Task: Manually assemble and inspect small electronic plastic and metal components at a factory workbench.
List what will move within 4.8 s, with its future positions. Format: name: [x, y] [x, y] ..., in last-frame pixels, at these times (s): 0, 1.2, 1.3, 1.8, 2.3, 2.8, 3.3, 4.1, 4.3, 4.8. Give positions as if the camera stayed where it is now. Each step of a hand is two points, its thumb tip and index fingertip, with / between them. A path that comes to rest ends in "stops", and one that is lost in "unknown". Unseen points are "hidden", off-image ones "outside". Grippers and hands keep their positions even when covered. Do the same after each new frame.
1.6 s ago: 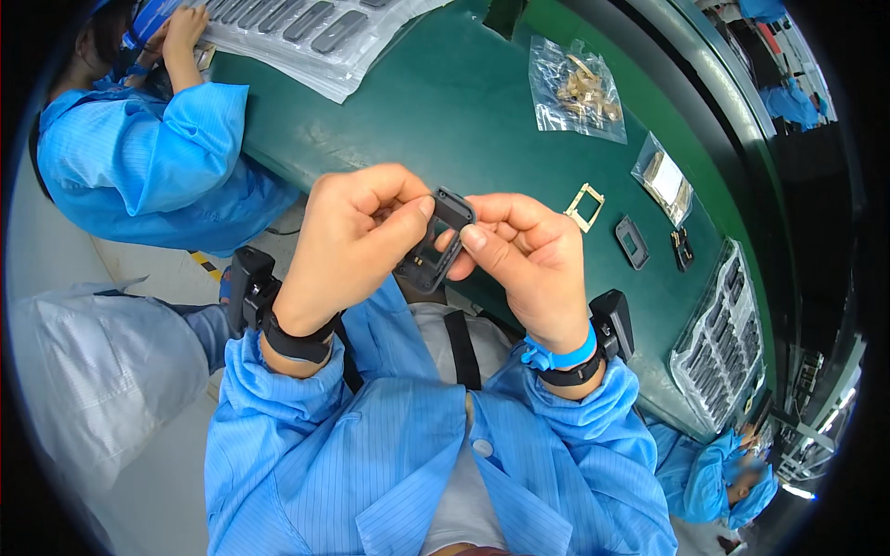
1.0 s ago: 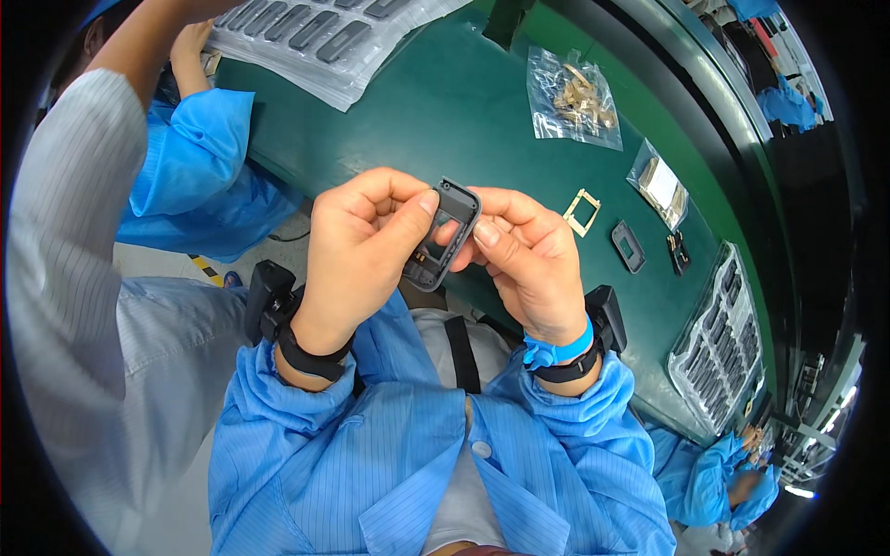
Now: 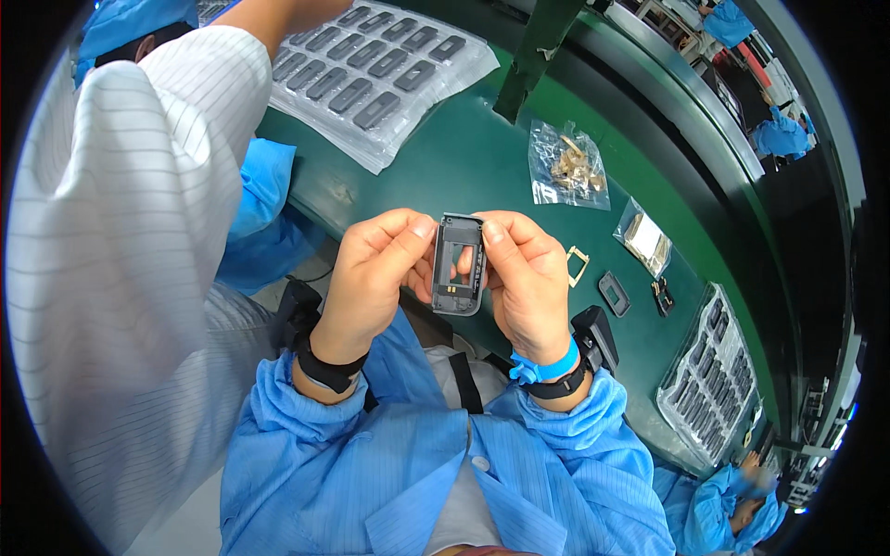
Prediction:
left hand: [426, 221]/[443, 244] [264, 226]/[290, 214] [232, 252]/[253, 243] [188, 266]/[201, 268] [110, 246]/[126, 230] [198, 257]/[216, 266] [253, 264]/[263, 275] [291, 267]/[304, 278] [301, 268]/[313, 276] [315, 267]/[332, 277]
right hand: [491, 223]/[465, 227] [329, 212]/[311, 202] [314, 221]/[297, 204] [226, 202]/[216, 228] [122, 165]/[120, 211] [183, 245]/[180, 269] [218, 258]/[212, 278] [246, 257]/[237, 276] [248, 254]/[240, 273] [262, 254]/[255, 272]

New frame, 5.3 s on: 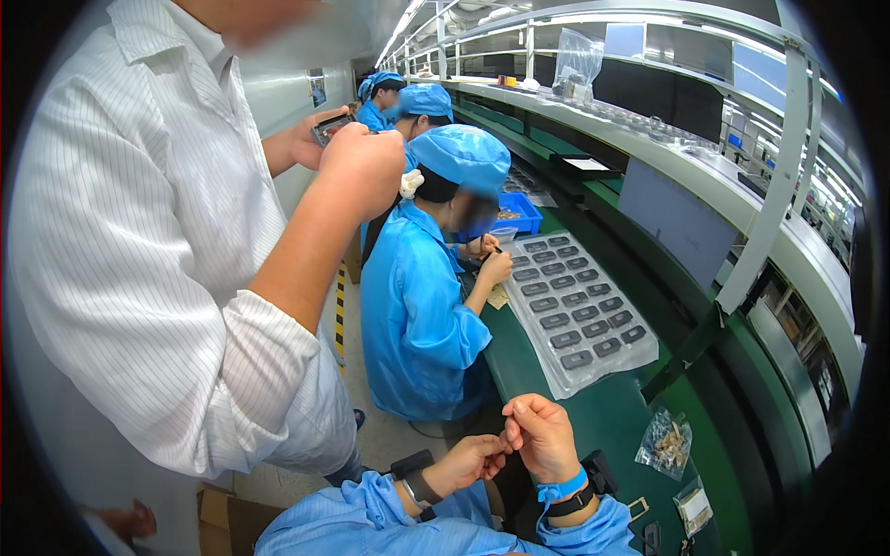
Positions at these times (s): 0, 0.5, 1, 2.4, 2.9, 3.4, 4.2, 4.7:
left hand: [504, 438]/[508, 448] [504, 445]/[510, 454] [504, 451]/[511, 461] [506, 466]/[511, 472] unknown
right hand: [519, 402]/[509, 412] [522, 402]/[513, 415] [513, 413]/[508, 417] [507, 419]/[503, 421] [506, 416]/[499, 421] [505, 415]/[497, 422] [497, 412]/[489, 423] [497, 411]/[489, 420]

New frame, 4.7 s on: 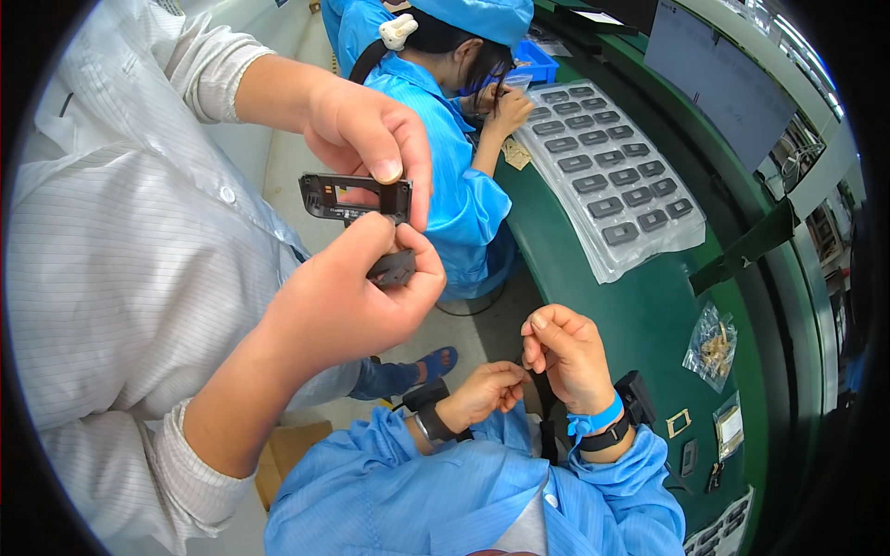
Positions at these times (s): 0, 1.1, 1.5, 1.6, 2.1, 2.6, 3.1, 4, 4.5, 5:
dark gray plastic housing frame: [356, 197] [356, 197] [356, 197] [356, 197] [356, 197] [356, 197] [356, 197] [356, 197] [356, 197] [478, 269]
left hand: [522, 371]/[528, 380] [534, 379]/[539, 387] [549, 390]/[552, 399] [549, 392]/[552, 401] [546, 387]/[547, 397] [552, 386]/[552, 400] [541, 393]/[549, 391] [494, 353]/[499, 365] [463, 346]/[472, 347] [415, 301]/[441, 264]
right hand: [540, 317]/[530, 330] [549, 355]/[544, 364] [574, 387]/[566, 400] [574, 393]/[566, 402] [561, 391]/[556, 407] [564, 392]/[557, 400] [559, 396]/[558, 391] [552, 359]/[545, 370] [515, 302]/[502, 305] [514, 255]/[505, 273]

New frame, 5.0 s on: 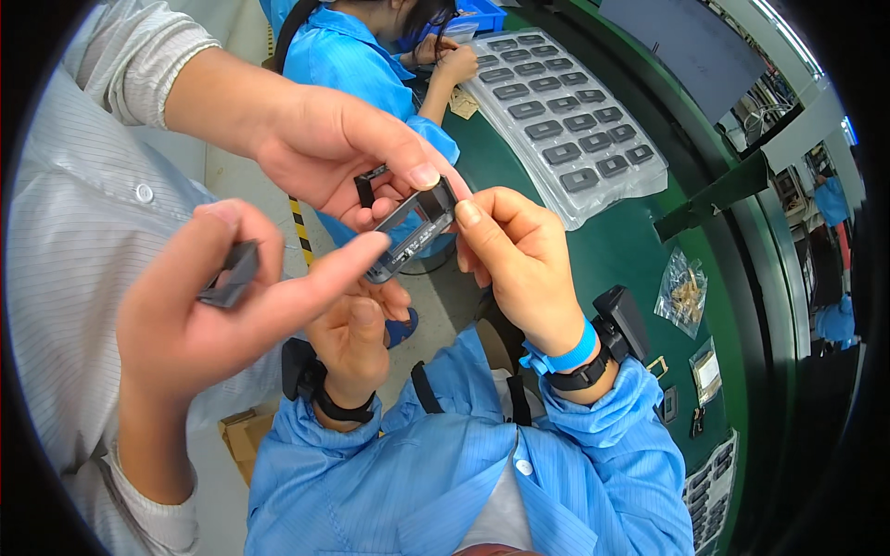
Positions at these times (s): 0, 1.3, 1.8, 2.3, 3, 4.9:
dark gray plastic housing frame: [410, 231] [570, 313] [577, 322] [578, 317] [581, 321] [600, 330]
left hand: [343, 282]/[364, 233] [530, 386]/[518, 339] [544, 397]/[534, 349] [551, 393]/[538, 349] [549, 396]/[542, 355] [555, 402]/[553, 360]
right hand: [448, 208]/[441, 231] [552, 285]/[527, 290] [553, 315]/[541, 304] [555, 316]/[544, 313] [565, 318]/[557, 322] [575, 326]/[567, 327]

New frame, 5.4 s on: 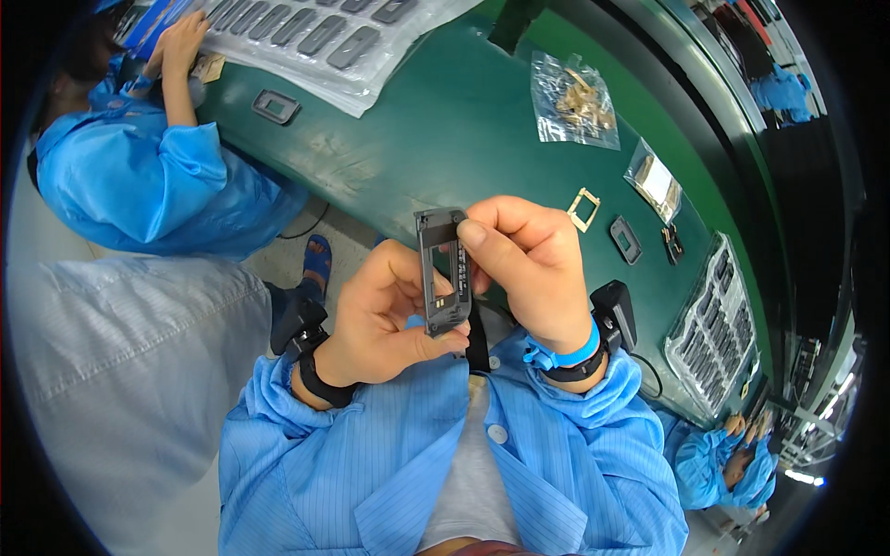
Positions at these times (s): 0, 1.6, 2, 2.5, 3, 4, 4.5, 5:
dark gray plastic housing frame: [444, 271] [553, 330] [547, 323] [547, 321] [544, 324] [556, 323] [540, 306] [535, 314]
left hand: [463, 342]/[438, 292] [559, 352]/[560, 281] [544, 359]/[556, 290] [539, 351]/[551, 287] [539, 354]/[549, 291] [561, 349]/[560, 276] [546, 333]/[539, 258] [530, 341]/[525, 262]
right hand: [464, 233]/[458, 247] [558, 314]/[553, 321] [543, 308]/[552, 321] [544, 305]/[544, 308] [540, 305]/[543, 313] [577, 309]/[564, 299] [591, 291]/[569, 297] [577, 300]/[546, 332]

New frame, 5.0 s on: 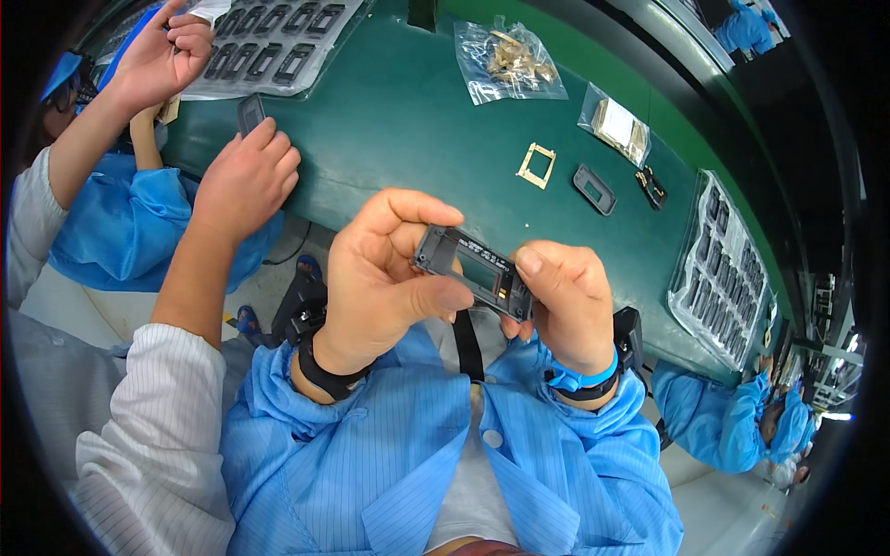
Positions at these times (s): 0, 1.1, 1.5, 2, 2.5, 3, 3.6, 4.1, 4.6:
dark gray plastic housing frame: [474, 272] [475, 287] [485, 294] [484, 299] [489, 286] [506, 288] [511, 289] [503, 276] [582, 287]
left hand: [464, 301]/[446, 213] [476, 321]/[468, 232] [481, 308]/[481, 235] [478, 307]/[482, 243] [485, 296]/[481, 222] [501, 309]/[502, 230] [506, 288]/[506, 234] [498, 255]/[490, 230] [577, 263]/[589, 257]
right hand: [527, 250]/[500, 294] [483, 248]/[480, 275] [479, 248]/[485, 275] [483, 256]/[488, 277] [521, 280]/[495, 284] [533, 281]/[506, 287] [539, 285]/[519, 279] [542, 271]/[530, 264] [618, 303]/[606, 299]

